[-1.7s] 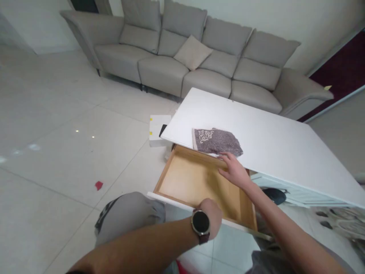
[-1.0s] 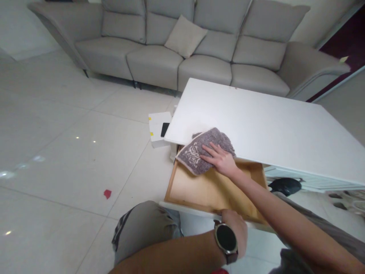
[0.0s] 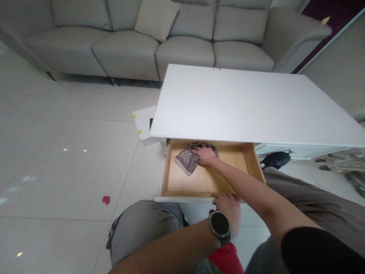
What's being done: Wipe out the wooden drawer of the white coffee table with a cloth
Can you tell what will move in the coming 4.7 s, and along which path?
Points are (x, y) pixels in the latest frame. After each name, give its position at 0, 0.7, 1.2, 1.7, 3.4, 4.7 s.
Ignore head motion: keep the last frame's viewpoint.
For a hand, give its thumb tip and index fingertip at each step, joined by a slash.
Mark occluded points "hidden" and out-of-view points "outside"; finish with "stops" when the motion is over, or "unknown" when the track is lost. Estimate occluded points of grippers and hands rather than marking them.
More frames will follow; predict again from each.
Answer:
purple-grey patterned cloth: (195, 156) (214, 158) (175, 151) (210, 152) (182, 146) (201, 155)
right hand: (199, 160)/(190, 152) (215, 155)/(213, 149) (177, 150)/(176, 138) (219, 153)/(212, 149) (187, 152)/(181, 148) (204, 162)/(199, 153)

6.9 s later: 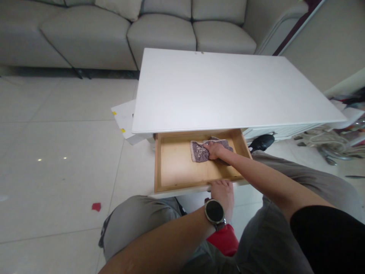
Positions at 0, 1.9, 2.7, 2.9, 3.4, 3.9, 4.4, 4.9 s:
purple-grey patterned cloth: (209, 150) (219, 152) stops
right hand: (210, 157)/(204, 147) (220, 163)/(214, 150) stops

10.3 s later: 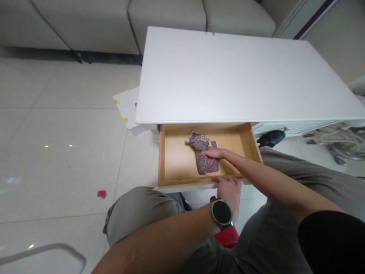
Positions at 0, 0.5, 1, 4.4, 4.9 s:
purple-grey patterned cloth: (204, 153) (175, 153) (190, 143) (228, 143) (207, 154)
right hand: (199, 155)/(201, 158) (167, 150)/(169, 154) (184, 141)/(188, 144) (223, 143)/(224, 143) (205, 159)/(204, 154)

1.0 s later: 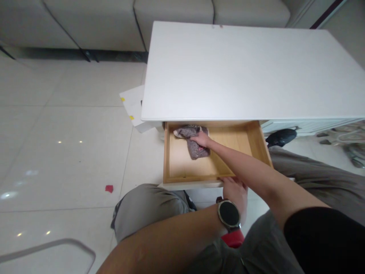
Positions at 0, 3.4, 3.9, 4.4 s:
purple-grey patterned cloth: (194, 141) (234, 141) (212, 152) (237, 151)
right hand: (189, 139)/(193, 142) (229, 142)/(230, 142) (210, 158)/(209, 153) (235, 157)/(238, 154)

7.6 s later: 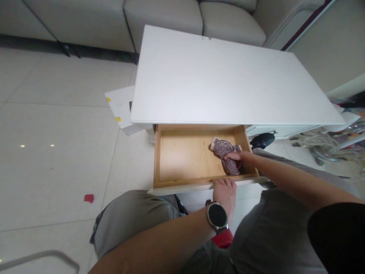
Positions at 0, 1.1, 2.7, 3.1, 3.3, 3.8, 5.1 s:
purple-grey patterned cloth: (226, 155) (177, 158) hidden (227, 141) (227, 142) (226, 142) (227, 155)
right hand: (225, 159)/(227, 160) (168, 164)/(173, 167) unknown

